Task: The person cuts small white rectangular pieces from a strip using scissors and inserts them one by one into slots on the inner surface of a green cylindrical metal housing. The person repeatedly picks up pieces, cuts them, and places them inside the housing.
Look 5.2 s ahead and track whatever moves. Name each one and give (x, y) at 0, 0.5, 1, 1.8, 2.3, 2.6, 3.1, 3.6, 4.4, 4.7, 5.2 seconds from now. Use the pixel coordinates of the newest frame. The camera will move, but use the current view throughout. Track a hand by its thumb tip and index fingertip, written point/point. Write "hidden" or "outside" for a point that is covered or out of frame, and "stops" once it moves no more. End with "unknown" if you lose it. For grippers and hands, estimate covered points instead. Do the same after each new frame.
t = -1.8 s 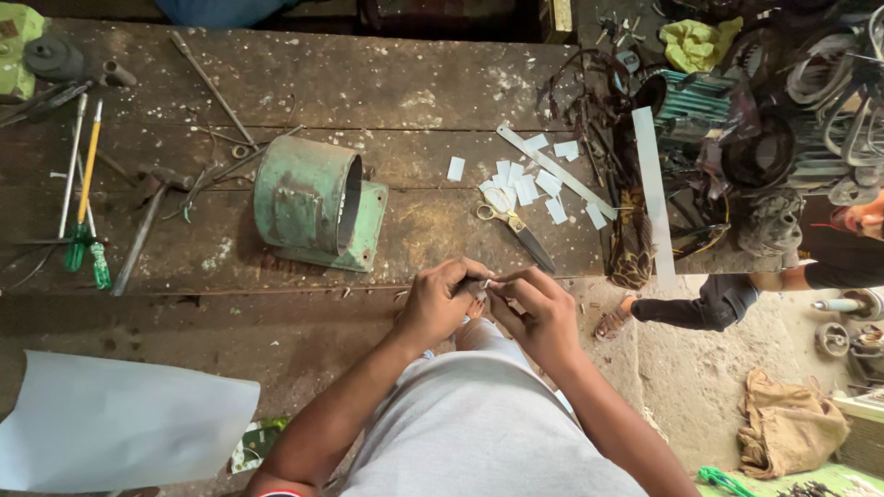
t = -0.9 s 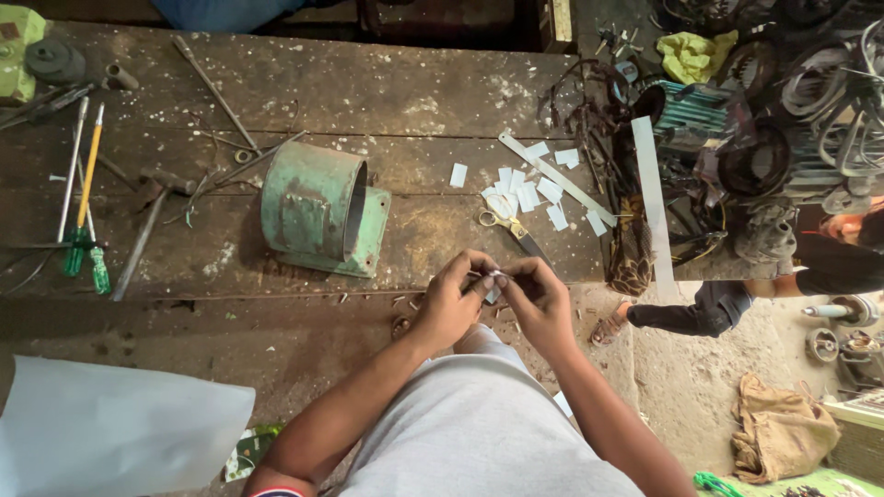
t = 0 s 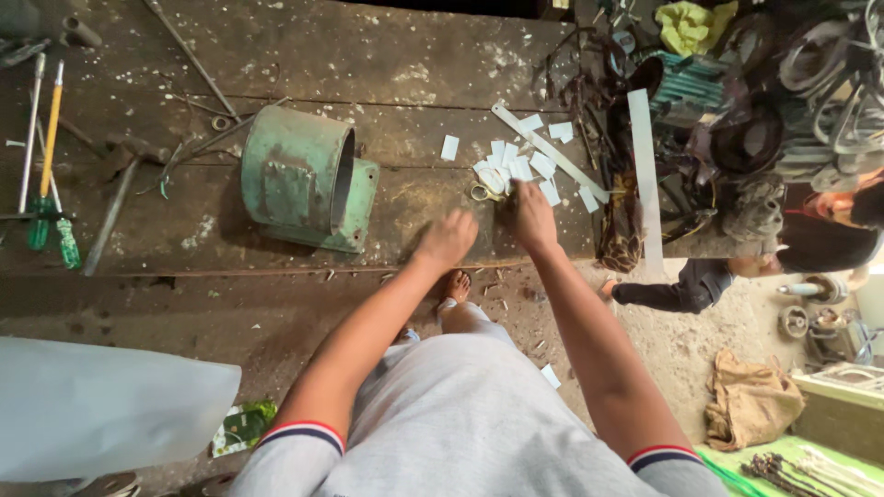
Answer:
brass-handled scissors: (508, 204) (504, 224) (504, 219) (511, 262) (525, 246) (504, 229) (507, 231) (512, 211) (522, 203) stops
small white paper piece: (476, 237) (463, 215) (468, 217) (486, 222) (489, 203) (465, 214) (465, 214) (461, 216) (452, 218) (412, 219) hidden
left hand: (470, 231)/(471, 226) (463, 263)/(472, 228) (464, 265)/(474, 226) (478, 237)/(494, 229) (497, 200)/(491, 195) (481, 233)/(484, 225) (465, 256)/(475, 224) (478, 233)/(489, 225) (437, 222)/(432, 215) (400, 225)/(397, 216) (396, 234)/(390, 232)
right hand: (498, 204)/(511, 179) (486, 216)/(486, 211) (486, 210)/(487, 197) (493, 221)/(487, 235) (505, 218)/(513, 213) (487, 218)/(494, 213) (482, 227)/(478, 213) (500, 186)/(513, 166) (462, 220)/(458, 202) (424, 227)/(414, 203) (347, 171)/(345, 158)

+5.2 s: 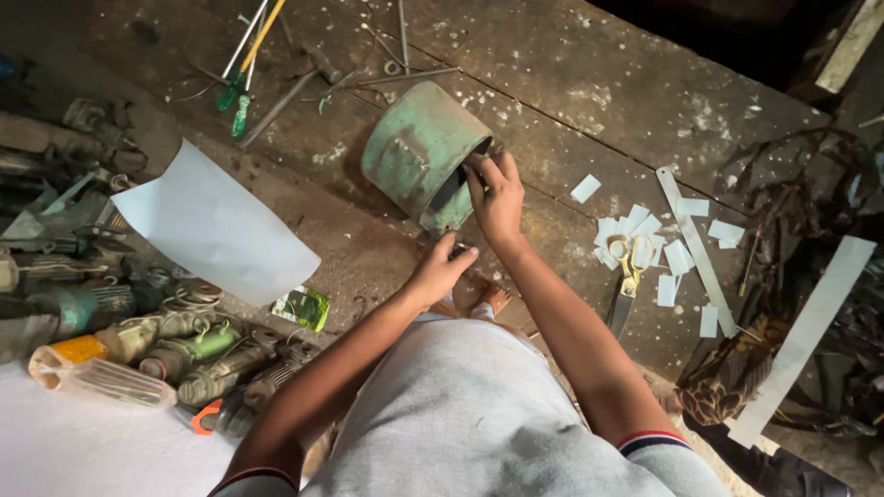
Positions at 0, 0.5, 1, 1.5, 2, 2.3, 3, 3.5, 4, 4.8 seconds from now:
green cylindrical metal housing: (427, 153) (427, 153) (427, 153) (427, 153) (427, 153) (427, 153) (440, 167) (449, 168) (455, 175) (443, 167)
left hand: (479, 249)/(477, 241) (484, 258)/(482, 246) (477, 251)/(478, 243) (482, 252)/(480, 236) (470, 261)/(465, 257) (485, 260)/(471, 253) (372, 176)/(392, 172) (403, 133)/(409, 128) (430, 160)/(435, 146) (429, 163)/(436, 149)
right hand: (467, 170)/(471, 157) (467, 166)/(476, 156) (470, 174)/(473, 161) (467, 166)/(472, 155) (466, 193)/(463, 150) (477, 191)/(467, 150) (484, 182)/(483, 164) (462, 203)/(479, 179) (460, 198)/(482, 179) (440, 199)/(463, 170)

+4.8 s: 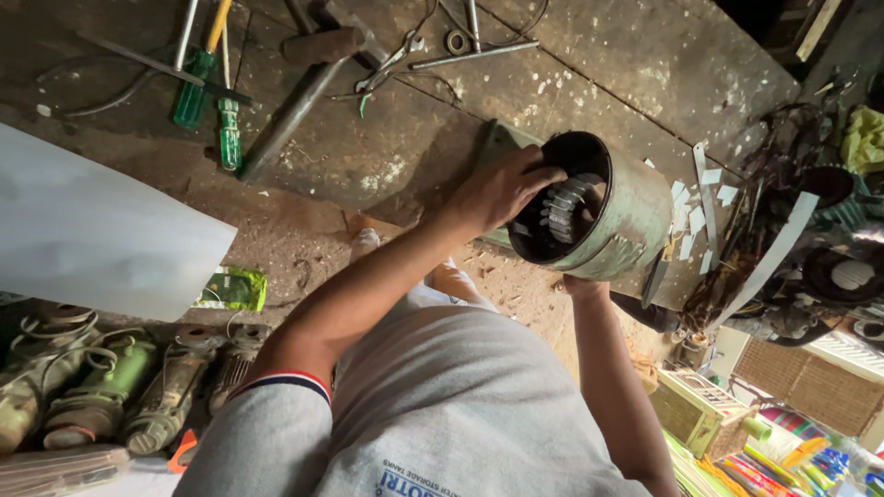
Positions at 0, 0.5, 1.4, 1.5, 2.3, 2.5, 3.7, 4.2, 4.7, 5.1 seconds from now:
green cylindrical metal housing: (591, 207) (590, 207) (590, 206) (591, 206) (593, 218) (593, 218) (571, 204) (559, 198) stops
small white paper piece: hidden hidden hidden hidden hidden hidden hidden (689, 252) (727, 350) (738, 361)
left hand: (542, 186)/(560, 175) (545, 183)/(559, 173) (564, 179)/(556, 168) (565, 178)/(552, 169) (500, 248)/(493, 233) (592, 297)/(575, 277) (576, 251)/(589, 241) (658, 325)/(665, 316) (717, 350)/(722, 339) (719, 352)/(743, 351)
right hand: (583, 239)/(587, 195) (585, 233)/(585, 193) (578, 224)/(583, 192) (577, 225)/(583, 194) (657, 205)/(677, 183) (645, 204)/(660, 187) (684, 239)/(697, 223) (688, 257)/(688, 250) (737, 349)/(747, 344) (749, 371)/(757, 367)

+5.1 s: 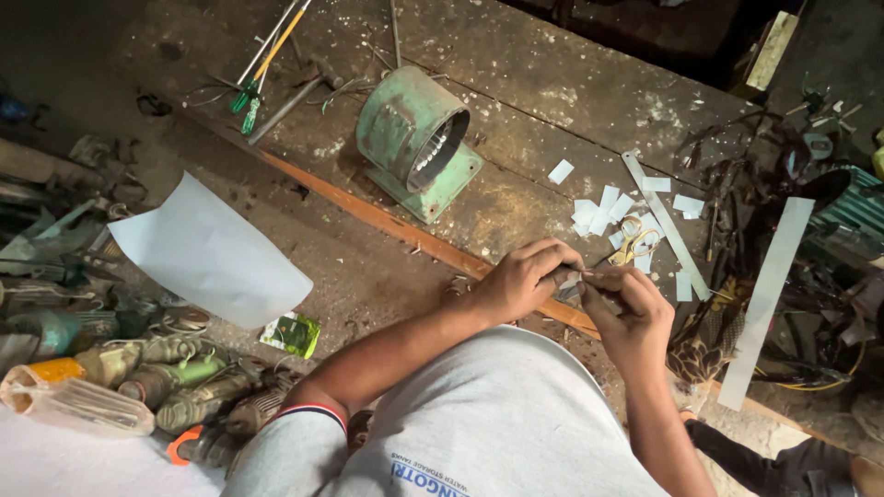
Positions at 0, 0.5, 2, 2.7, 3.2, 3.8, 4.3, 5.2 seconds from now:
brass-handled scissors: (624, 253) (624, 253) (624, 253) (624, 253) (624, 253) (631, 263) (559, 259) (566, 276)
small white paper piece: (573, 276) (578, 253) (528, 233) (529, 230) (538, 238) (528, 225) (527, 228) (544, 238)
left hand: (563, 277)/(576, 263) (572, 248)/(575, 236) (518, 231)/(525, 222) (524, 230)/(525, 218) (530, 235)/(531, 227) (525, 252)/(531, 244) (515, 257)/(530, 240) (536, 248)/(535, 236)
right hand: (584, 285)/(590, 278) (586, 262)/(593, 256) (527, 246)/(533, 239) (542, 242)/(547, 236) (541, 251)/(544, 248) (620, 239)/(650, 241) (554, 246)/(557, 234) (552, 245)/(554, 243)

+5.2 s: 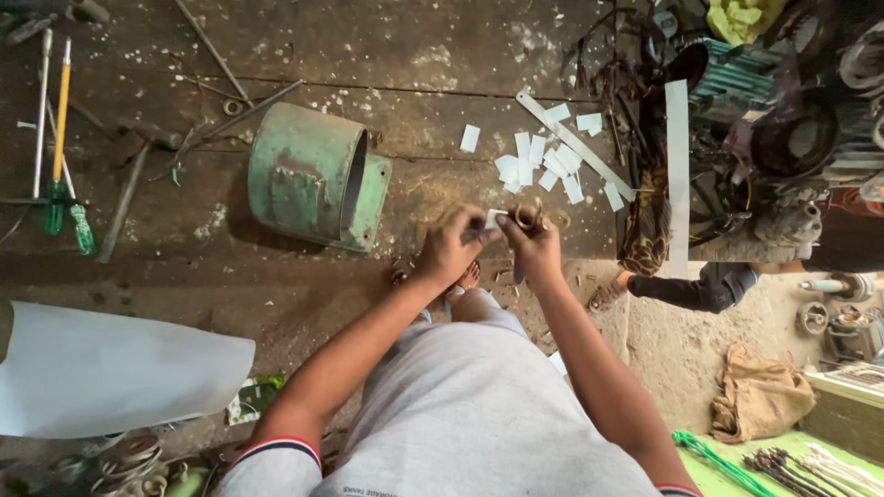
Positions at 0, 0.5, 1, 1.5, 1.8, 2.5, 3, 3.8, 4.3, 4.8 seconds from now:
brass-handled scissors: (524, 240) (522, 231) (500, 229) (506, 232) (514, 197) stops
small white paper piece: (495, 220) (494, 204) (462, 211) (463, 210) (451, 215) (421, 228) (349, 216) (349, 215) hidden hidden
left hand: (495, 235)/(488, 223) (486, 198)/(482, 191) (469, 240)/(471, 221) (470, 239)/(472, 229) (476, 227)/(487, 216) (409, 225)/(406, 222) (375, 274)/(362, 269) (387, 276)/(374, 269) (279, 245)/(257, 256) (253, 196)/(254, 174)
right hand: (502, 221)/(502, 217) (499, 213)/(510, 202) (493, 226)/(491, 213) (494, 222)/(486, 207) (497, 191)/(509, 178) (430, 241)/(422, 218) (348, 218)/(346, 215) (349, 227)/(352, 209) (344, 217)/(350, 207) (342, 212)/(352, 201)

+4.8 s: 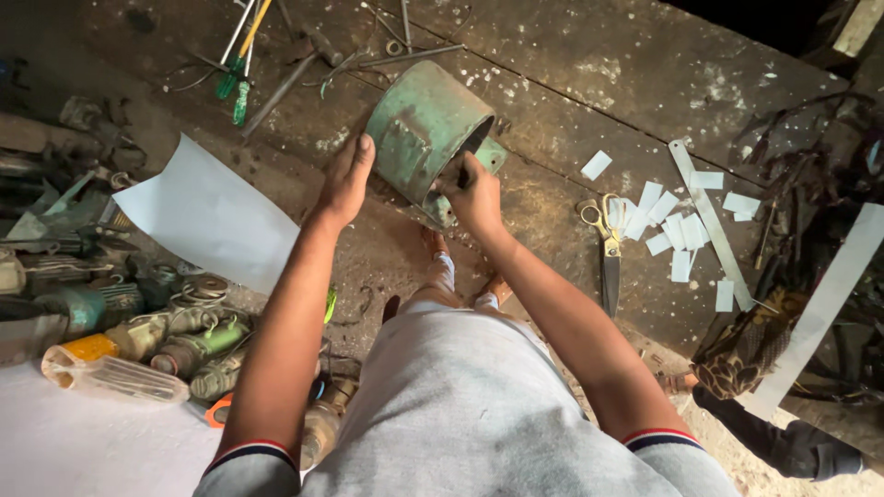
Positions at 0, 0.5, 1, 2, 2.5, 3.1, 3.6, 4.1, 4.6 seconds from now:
green cylindrical metal housing: (431, 135) (429, 135) (429, 135) (430, 135) (430, 137) (430, 136) (447, 143) (456, 148) (458, 156)
left hand: (367, 135)/(379, 115) (373, 136)/(384, 141) (377, 100)/(375, 118) (355, 125)/(357, 115) (359, 128)/(367, 115) (357, 130)/(361, 116) (373, 147)/(382, 165) (367, 173)/(379, 146) (376, 178)/(398, 155)
right hand: (438, 181)/(451, 175) (432, 181)/(446, 177) (434, 184)/(449, 180) (435, 181)/(445, 177) (433, 180)/(456, 181) (436, 183)/(446, 180) (459, 197)/(460, 187) (473, 204)/(476, 198) (465, 209)/(466, 204)

